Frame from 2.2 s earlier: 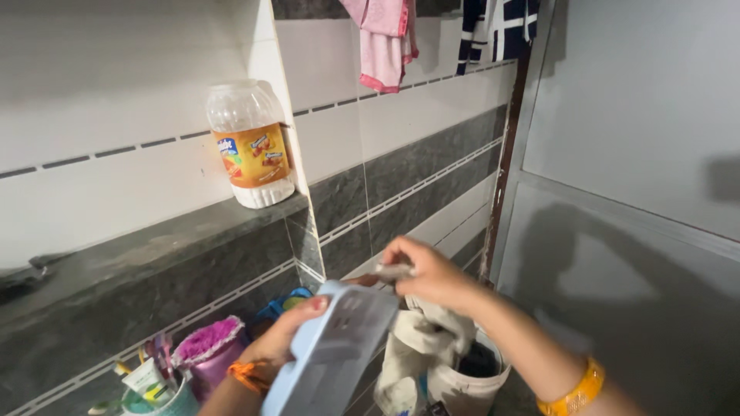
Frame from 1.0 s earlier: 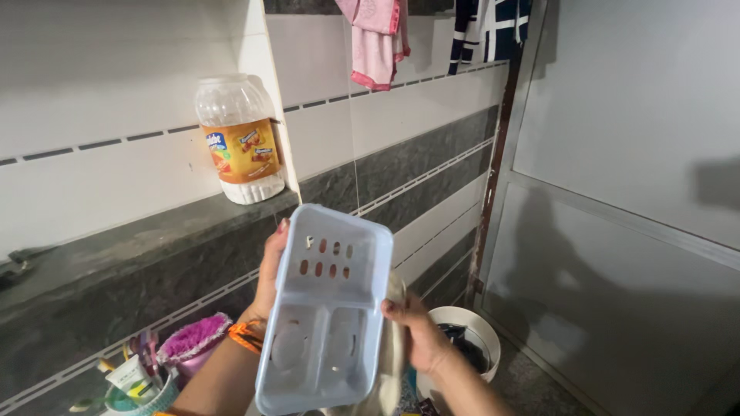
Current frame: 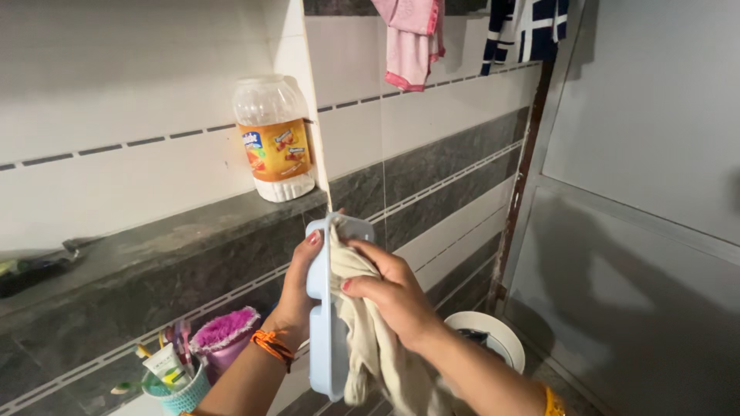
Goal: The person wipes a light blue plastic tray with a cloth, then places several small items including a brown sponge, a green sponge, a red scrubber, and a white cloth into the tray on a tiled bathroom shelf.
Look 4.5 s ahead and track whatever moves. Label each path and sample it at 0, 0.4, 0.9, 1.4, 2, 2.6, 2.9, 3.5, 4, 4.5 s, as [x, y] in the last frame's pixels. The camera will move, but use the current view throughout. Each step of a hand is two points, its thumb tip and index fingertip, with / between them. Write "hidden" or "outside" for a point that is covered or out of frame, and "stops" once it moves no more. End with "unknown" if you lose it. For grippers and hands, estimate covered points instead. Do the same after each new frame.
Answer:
light blue plastic tray: [327, 307] [336, 302] [328, 316] [323, 332] [322, 323] [343, 313] [303, 333] [339, 288] [327, 316] [342, 288]
beige cloth: [370, 335] [393, 339] [378, 329] [357, 335] [413, 326] [429, 302] [384, 332] [416, 332] [438, 313] [410, 331]
left hand: [318, 236]/[347, 219] [323, 237]/[347, 220] [329, 261]/[350, 228] [318, 267]/[351, 246] [311, 262]/[333, 250] [359, 346]/[323, 230] [366, 343]/[326, 231] [343, 299]/[312, 231] [329, 284]/[315, 287] [304, 255]/[319, 260]
right hand: [353, 291]/[340, 256] [360, 282]/[350, 242] [367, 293]/[349, 291] [362, 339]/[345, 311] [398, 275]/[386, 258] [407, 248]/[394, 227] [379, 312]/[368, 298] [378, 297]/[373, 271] [427, 226]/[413, 235] [385, 271]/[390, 246]

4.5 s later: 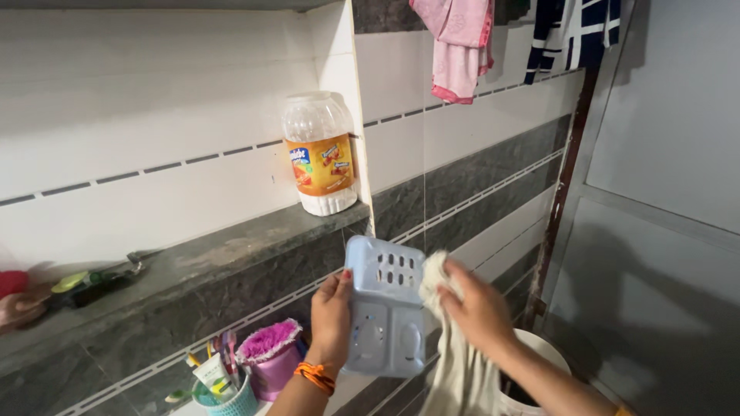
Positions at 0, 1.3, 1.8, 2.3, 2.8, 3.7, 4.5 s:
light blue plastic tray: [385, 306] [395, 272] [383, 255] [377, 271] [385, 277] [381, 274] [379, 293]
beige cloth: [459, 352] [418, 339] [422, 394] [436, 386] [438, 395] [427, 388] [477, 381]
left hand: [347, 272]/[361, 277] [362, 260]/[374, 266] [344, 241]/[359, 248] [340, 249]/[354, 260] [345, 254]/[360, 265] [368, 271]/[370, 270] [338, 279]/[350, 274]
right hand: [430, 290]/[434, 264] [404, 331]/[396, 288] [419, 340]/[405, 307] [421, 361]/[404, 329] [423, 365]/[411, 341] [419, 351]/[407, 318] [466, 334]/[470, 305]

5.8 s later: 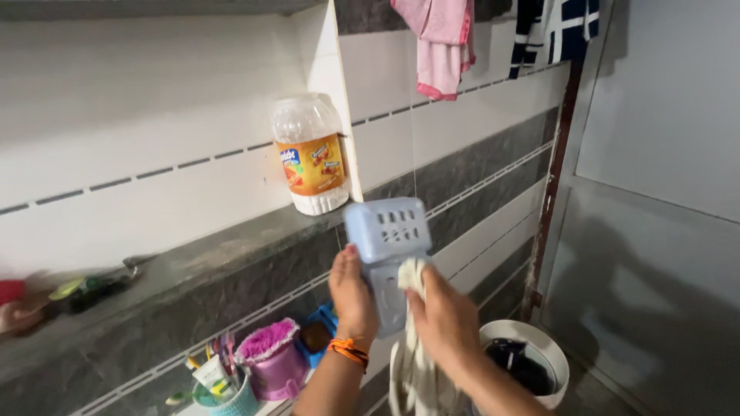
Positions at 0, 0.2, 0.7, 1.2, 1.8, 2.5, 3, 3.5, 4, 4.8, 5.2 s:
light blue plastic tray: [388, 262] [388, 265] [406, 289] [371, 248] [395, 296] [403, 318] [402, 333] [377, 299] [355, 274] [374, 257] [362, 245]
beige cloth: [416, 352] [416, 362] [446, 298] [433, 382] [447, 357] [468, 337] [457, 338] [481, 365] [422, 355] [431, 325] [417, 351]
left hand: [347, 248]/[362, 252] [347, 251]/[361, 253] [388, 260]/[399, 273] [321, 232]/[337, 238] [364, 269]/[378, 273] [376, 273]/[385, 285] [400, 299]/[398, 299] [340, 263]/[352, 273] [310, 265]/[324, 262] [336, 269]/[343, 260] [322, 254]/[330, 240]
right hand: [408, 290]/[418, 281] [411, 302]/[420, 292] [436, 196]/[455, 177] [429, 318]/[428, 294] [435, 313]/[427, 300] [473, 281]/[467, 254] [463, 282]/[446, 260] [473, 306]/[456, 287] [425, 325]/[410, 295] [440, 289]/[453, 267] [434, 299]/[435, 283]

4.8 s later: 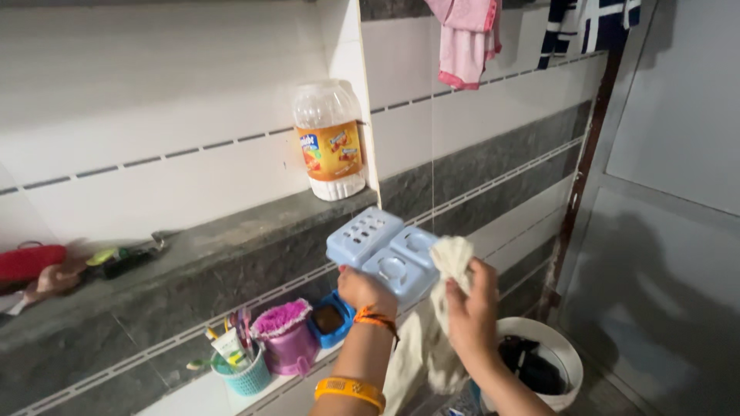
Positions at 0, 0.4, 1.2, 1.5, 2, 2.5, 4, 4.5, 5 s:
light blue plastic tray: [383, 255] [370, 242] [412, 263] [405, 268] [408, 258] [357, 269] [323, 268] [370, 277] [398, 293]
beige cloth: [437, 324] [422, 349] [427, 373] [418, 387] [442, 379] [428, 337] [381, 362] [398, 317] [431, 374]
left hand: [344, 266]/[352, 257] [330, 250]/[339, 237] [400, 260]/[422, 270] [389, 261]/[412, 269] [394, 253]/[419, 257] [320, 268]/[354, 261] [280, 255]/[329, 257] [341, 264]/[387, 274] [381, 293]/[405, 271]
right hand: [446, 288]/[460, 266] [440, 298]/[442, 283] [398, 295]/[406, 281] [405, 355]/[391, 324] [414, 309]/[415, 294] [446, 256]/[425, 265] [417, 332]/[395, 323] [422, 342]/[386, 308] [428, 352]/[420, 328]

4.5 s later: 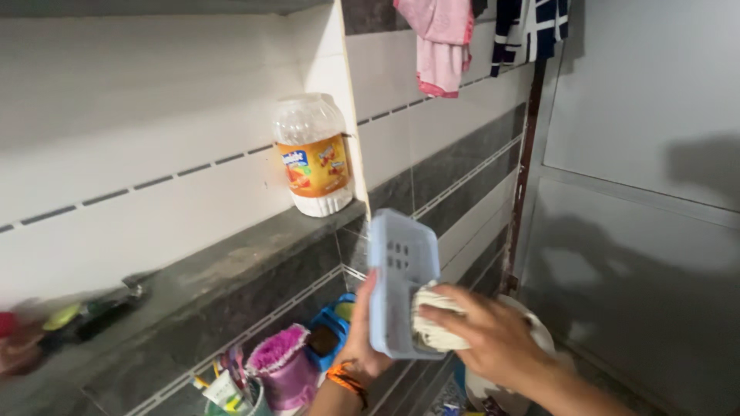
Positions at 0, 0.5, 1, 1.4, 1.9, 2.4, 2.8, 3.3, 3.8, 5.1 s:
light blue plastic tray: [404, 283] [435, 296] [417, 278] [422, 296] [436, 303] [414, 330] [422, 322] [379, 301] [175, 335] hidden
beige cloth: [437, 320] [465, 370] [454, 342] [466, 383] [479, 378] [469, 288] [475, 336] [496, 293] [248, 199] outside
left hand: [376, 274]/[416, 279] [428, 298]/[433, 273] [403, 282]/[432, 290] [425, 295]/[428, 284] [439, 303]/[444, 298] [396, 305]/[427, 314] [414, 316]/[429, 320] [408, 325]/[341, 274] [60, 391]/[160, 311] unknown
right hand: [463, 341]/[426, 313] [462, 350]/[446, 328] [453, 340]/[448, 309] [457, 361]/[436, 335] [461, 299]/[462, 254] [483, 302]/[466, 290] [465, 316]/[450, 288] [488, 265]/[477, 243] [277, 161]/[259, 146] outside

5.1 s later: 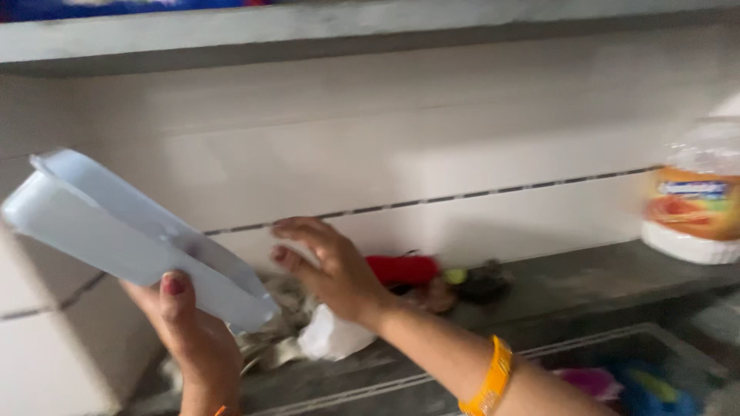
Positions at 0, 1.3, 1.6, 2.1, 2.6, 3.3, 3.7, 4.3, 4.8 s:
light blue plastic tray: [141, 239] [622, 238] [623, 244] stops
brown oval sponge: [437, 297] [437, 297] [437, 297] [437, 297] [437, 297] [437, 297] [433, 291] [468, 257] [619, 219]
left hand: [172, 284]/[158, 242] [620, 271]/[575, 242] [625, 272]/[569, 231] [635, 264]/[588, 235] [507, 248]/[498, 207] [383, 264]/[383, 245] [420, 282]/[416, 263] [409, 280]/[407, 235] [568, 238]/[571, 206]
right hand: [282, 262]/[278, 238] [674, 263]/[659, 252] [677, 263]/[662, 250] [680, 257]/[660, 247] [530, 268]/[518, 246] [438, 239]/[432, 226] [428, 275]/[438, 252] [486, 242]/[464, 241] [635, 214]/[621, 206]

